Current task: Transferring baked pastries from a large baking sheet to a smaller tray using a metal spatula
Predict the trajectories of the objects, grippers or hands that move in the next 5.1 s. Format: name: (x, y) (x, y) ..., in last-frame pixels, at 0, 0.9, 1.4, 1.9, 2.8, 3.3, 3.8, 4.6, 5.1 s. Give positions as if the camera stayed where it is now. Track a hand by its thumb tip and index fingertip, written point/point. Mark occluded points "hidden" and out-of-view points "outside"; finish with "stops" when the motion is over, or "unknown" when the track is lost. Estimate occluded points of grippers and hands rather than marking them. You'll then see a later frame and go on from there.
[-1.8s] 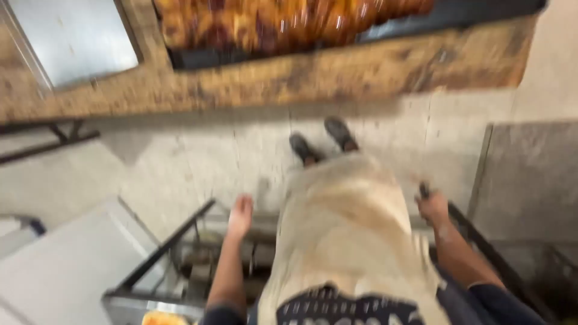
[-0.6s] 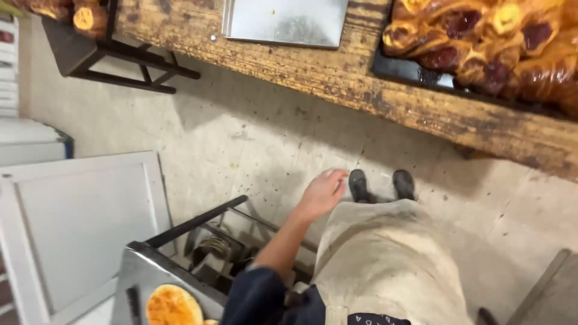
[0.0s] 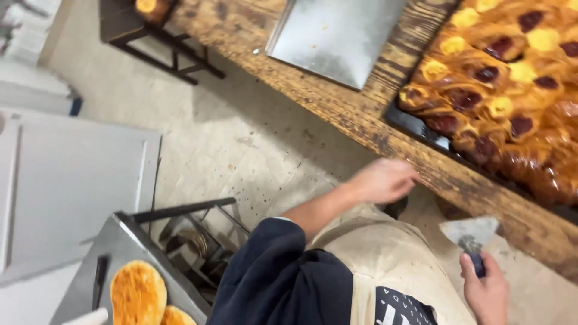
metal spatula with blue handle: (470, 238) (309, 49) (371, 66) outside outside (369, 17) (372, 45) (365, 66) (325, 54)
small silver metal tray: (334, 34) (352, 19) (347, 12) outside (358, 3) (358, 2) (347, 13) (340, 18) (335, 18)
left hand: (412, 182)/(419, 180) (296, 12)/outside (299, 23)/outside (296, 15)/(285, 0) (303, 21)/(297, 9) (305, 26)/(295, 4) (297, 17)/(292, 3) (293, 16)/(294, 4) (285, 10)/(293, 1)
right hand: (465, 258)/(477, 256) (305, 52)/(326, 63) (357, 68)/(376, 91) outside outside (364, 20)/(390, 29) (365, 47)/(394, 49) (357, 70)/(388, 79) (320, 58)/(344, 75)

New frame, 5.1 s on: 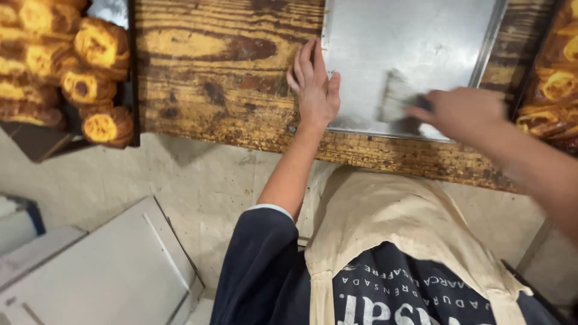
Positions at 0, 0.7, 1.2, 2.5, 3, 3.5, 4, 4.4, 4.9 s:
metal spatula with blue handle: (400, 100) (392, 90) outside (353, 81) (346, 101) (327, 79) (362, 67) (330, 8) (454, 61)
small silver metal tray: (408, 56) (414, 33) (429, 8) (420, 28) (408, 37) (416, 23) (419, 26) (420, 27) (407, 45)
left hand: (336, 75)/(320, 42) (336, 74)/(319, 40) (340, 69)/(321, 38) (316, 72)/(315, 45) (304, 82)/(309, 44) (257, 98)/(259, 62) (317, 79)/(306, 62) (308, 93)/(304, 74) (312, 92)/(312, 71)
right hand: (405, 114)/(437, 118) (411, 111)/(410, 102) outside (358, 52)/(367, 44) (360, 113)/(379, 109) (346, 93)/(359, 86) (372, 75)/(387, 64) (345, 14)/(383, 21) (488, 62)/(494, 33)

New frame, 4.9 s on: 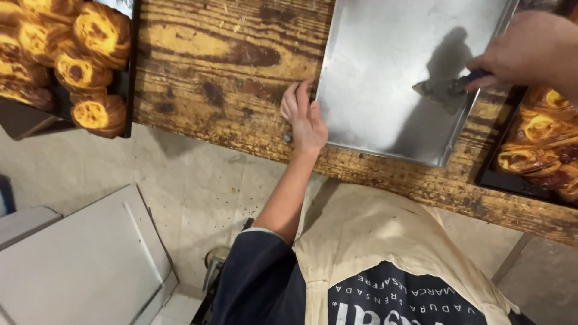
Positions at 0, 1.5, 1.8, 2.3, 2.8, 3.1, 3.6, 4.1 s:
metal spatula with blue handle: (448, 90) (529, 213) outside outside (484, 246) (529, 268) (532, 253) (523, 285)
small silver metal tray: (406, 70) (397, 58) (387, 64) (393, 54) (393, 54) (393, 54) (393, 54) (429, 75)
left hand: (311, 104)/(313, 82) (318, 95)/(306, 81) (319, 94)/(304, 82) (369, 196)/(361, 179) (363, 223)/(358, 217) (395, 212)/(389, 205) (419, 209)/(415, 199) (415, 160)/(412, 157)
right hand: (479, 96)/(487, 70) (516, 241)/(534, 233) (566, 275)/(575, 269) outside (485, 261)/(481, 260) (529, 272)/(513, 274) (528, 259)/(515, 281) (514, 293)/(512, 302)

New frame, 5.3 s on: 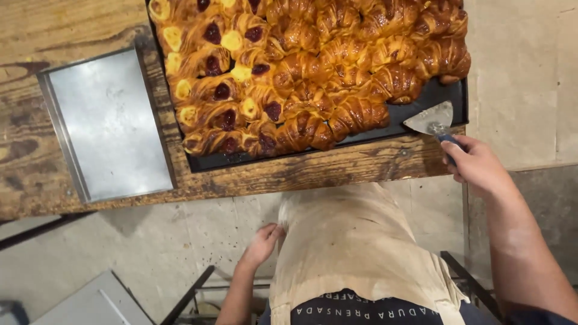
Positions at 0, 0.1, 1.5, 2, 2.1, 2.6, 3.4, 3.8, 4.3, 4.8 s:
metal spatula with blue handle: (434, 123) (431, 120) (400, 129) (375, 160) (360, 165) (331, 171) (321, 150) (320, 144) (326, 143) (331, 143)
dark glazed croissant: (304, 132) (304, 132) (304, 132) (304, 132) (304, 132) (304, 132) (286, 132) (289, 125) (302, 119) (311, 120)
left hand: (281, 224)/(284, 235) (290, 220)/(290, 233) (369, 136)/(355, 108) (302, 158)/(284, 135) (307, 156)/(288, 129) (302, 144)/(304, 119) (293, 153)/(278, 119) (298, 142)/(278, 103) (307, 142)/(285, 102) (315, 142)/(287, 97)
right hand: (445, 142)/(439, 146) (443, 138)/(440, 146) (412, 151)/(410, 154) (399, 179)/(392, 179) (383, 182)/(374, 177) (348, 191)/(342, 188) (325, 162)/(322, 160) (318, 144)/(318, 149) (330, 147)/(326, 147) (336, 148)/(331, 141)

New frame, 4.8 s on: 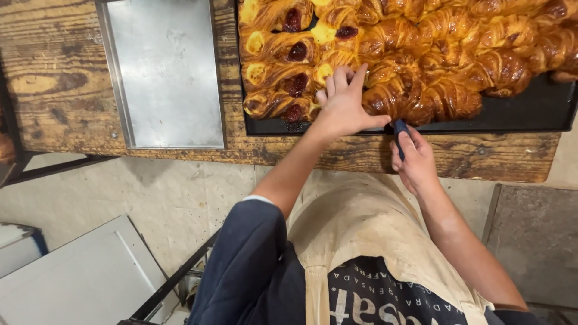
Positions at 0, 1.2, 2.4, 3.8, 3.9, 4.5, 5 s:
metal spatula with blue handle: (399, 127) (407, 159) (211, 132) (163, 95) (158, 87) (169, 105) (171, 133)
dark glazed croissant: (397, 98) (395, 127) (154, 113) (136, 133) (136, 133) (140, 135) (145, 133)
rounded golden croissant: (396, 67) (396, 84) (164, 82) (144, 97) (151, 96) (138, 106) (137, 105)
left hand: (390, 123)/(367, 68) (386, 161)/(351, 105) (165, 133)/(145, 116) (130, 120)/(116, 99) (136, 113)/(120, 92) (118, 133)/(115, 114) (108, 138)/(98, 121)
right hand: (403, 134)/(398, 126) (401, 161)/(401, 153) (214, 151)/(229, 141) (168, 117)/(183, 102) (163, 112)/(177, 97) (173, 127)/(189, 114) (178, 148)/(191, 139)

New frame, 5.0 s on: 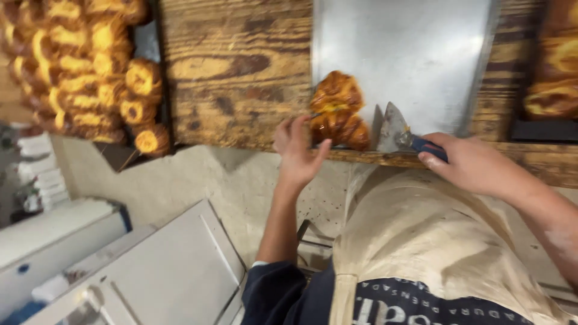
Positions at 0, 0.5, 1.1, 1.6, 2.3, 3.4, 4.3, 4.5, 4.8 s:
metal spatula with blue handle: (399, 135) outside outside outside outside outside outside outside outside
left hand: (330, 141)/(311, 118) (505, 111)/(486, 81) outside outside outside outside outside outside outside
right hand: (423, 158)/(422, 144) outside outside outside outside outside outside outside outside

